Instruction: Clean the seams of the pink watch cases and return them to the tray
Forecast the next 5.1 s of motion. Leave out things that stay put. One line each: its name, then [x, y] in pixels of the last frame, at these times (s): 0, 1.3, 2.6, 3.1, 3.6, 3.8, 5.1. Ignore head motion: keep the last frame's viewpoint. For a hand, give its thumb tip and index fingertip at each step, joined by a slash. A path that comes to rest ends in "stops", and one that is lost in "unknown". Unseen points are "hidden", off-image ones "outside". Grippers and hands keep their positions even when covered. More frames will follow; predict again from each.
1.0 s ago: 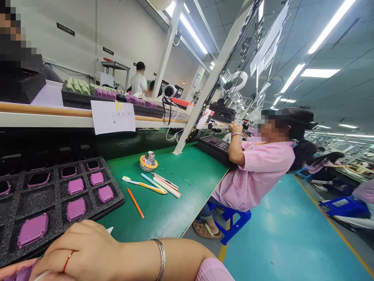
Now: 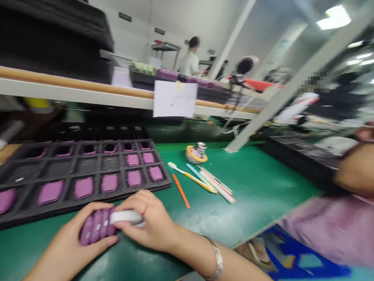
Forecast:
white plastic scraper: [127, 218] [109, 215] [71, 250] [100, 215] [102, 237] [87, 229] hidden
left hand: [116, 231]/[109, 209] [117, 248]/[112, 217] [118, 244]/[110, 217] [120, 247]/[108, 219] [117, 246]/[111, 217] [117, 247]/[109, 219] unknown
right hand: [113, 224]/[116, 212] [127, 226]/[122, 215] [99, 227]/[94, 231] [127, 226]/[122, 222] [113, 230]/[108, 226] [104, 226]/[97, 229] unknown

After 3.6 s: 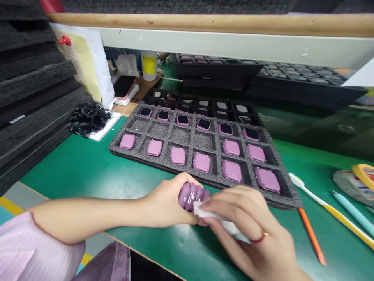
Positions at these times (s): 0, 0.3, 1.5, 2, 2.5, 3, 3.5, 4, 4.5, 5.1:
stack of pink watch cases: [193, 197] [191, 200] hidden hidden [179, 186] [186, 195] [194, 201] stops
white plastic scraper: [215, 218] [206, 202] hidden hidden [202, 210] [206, 222] [283, 194] [332, 199] [332, 209] [332, 209]
white wiping cloth: [235, 229] [235, 229] [235, 229] [235, 229] [235, 229] [235, 229] [235, 229] [235, 229] [236, 206] [216, 197]
right hand: [206, 209]/[202, 202] [201, 200]/[195, 199] unknown

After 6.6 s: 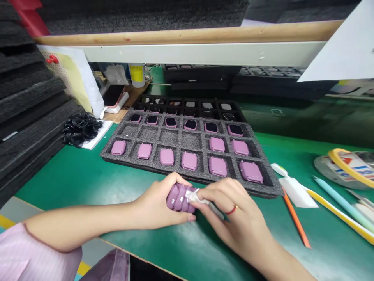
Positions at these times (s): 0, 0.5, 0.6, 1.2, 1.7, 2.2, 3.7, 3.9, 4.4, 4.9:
stack of pink watch cases: [181, 198] [182, 196] [181, 195] [187, 207] [188, 210] [191, 215] [203, 216] [202, 216] [200, 214] [193, 201]
white wiping cloth: [198, 199] [199, 212] [205, 193] [209, 218] [210, 219] [215, 224] hidden hidden hidden hidden
left hand: [198, 222]/[189, 190] [198, 221]/[188, 189] [199, 223]/[188, 190] [210, 240]/[196, 190] [207, 249]/[197, 193] [211, 251]/[200, 196] [205, 245]/[208, 205] [205, 243]/[208, 202] [212, 253]/[212, 208] [221, 233]/[201, 188]
right hand: [197, 205]/[195, 203] [202, 201]/[202, 204] [205, 194]/[206, 196] [182, 212]/[183, 172] [173, 214]/[180, 174] [175, 218]/[183, 175] [181, 226]/[212, 164] [181, 223]/[211, 165] [177, 222]/[205, 163] [175, 208]/[200, 155]

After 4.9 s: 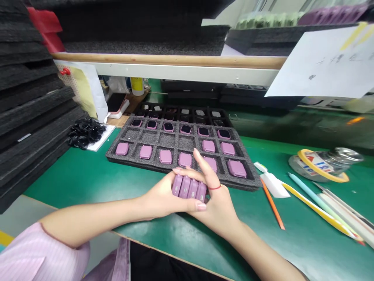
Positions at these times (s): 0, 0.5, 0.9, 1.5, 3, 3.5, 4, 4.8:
stack of pink watch cases: [189, 189] [191, 190] [190, 193] [187, 191] [177, 185] stops
white wiping cloth: hidden hidden hidden [205, 201] [190, 200] [191, 203] [190, 211] [198, 195]
left hand: [210, 210]/[196, 180] [209, 207]/[196, 177] [210, 221]/[193, 180] [208, 216]/[192, 180] [194, 206]/[184, 192] [196, 204]/[181, 192] [193, 205]/[181, 184] [193, 208]/[180, 175]
right hand: [175, 197]/[193, 151] [175, 199]/[196, 149] [173, 201]/[187, 156] [174, 209]/[191, 153] [192, 191]/[190, 192] [192, 193]/[191, 195] [185, 194]/[194, 200] [204, 188]/[204, 173]

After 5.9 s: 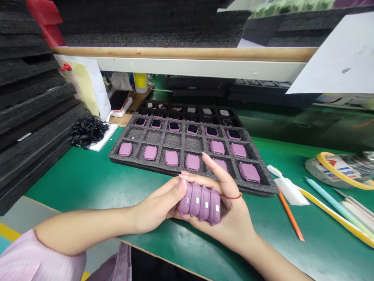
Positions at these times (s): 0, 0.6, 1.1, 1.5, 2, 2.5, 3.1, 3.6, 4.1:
stack of pink watch cases: [199, 202] [200, 208] [197, 212] [193, 216] [194, 217] [196, 216] [189, 204] [188, 200] [191, 206]
white plastic scraper: [292, 191] [292, 191] [292, 191] [292, 191] [292, 191] [292, 191] [292, 191] [290, 189] [229, 223]
white wiping cloth: hidden hidden hidden hidden [204, 190] [207, 195] [211, 200] [209, 197] [206, 194]
left hand: [190, 179]/[202, 185] [204, 205]/[202, 192] [207, 225]/[212, 197] [215, 252]/[209, 197] [207, 247]/[208, 202] [211, 235]/[210, 201] [207, 227]/[187, 191] [202, 219]/[185, 194] [204, 227]/[188, 196]
right hand: [182, 208]/[203, 155] [184, 209]/[207, 161] [184, 215]/[207, 170] [185, 227]/[200, 183] [211, 227]/[200, 171] [190, 200]/[190, 186] [198, 197]/[193, 175] [289, 177]/[288, 178] [229, 215]/[230, 208]

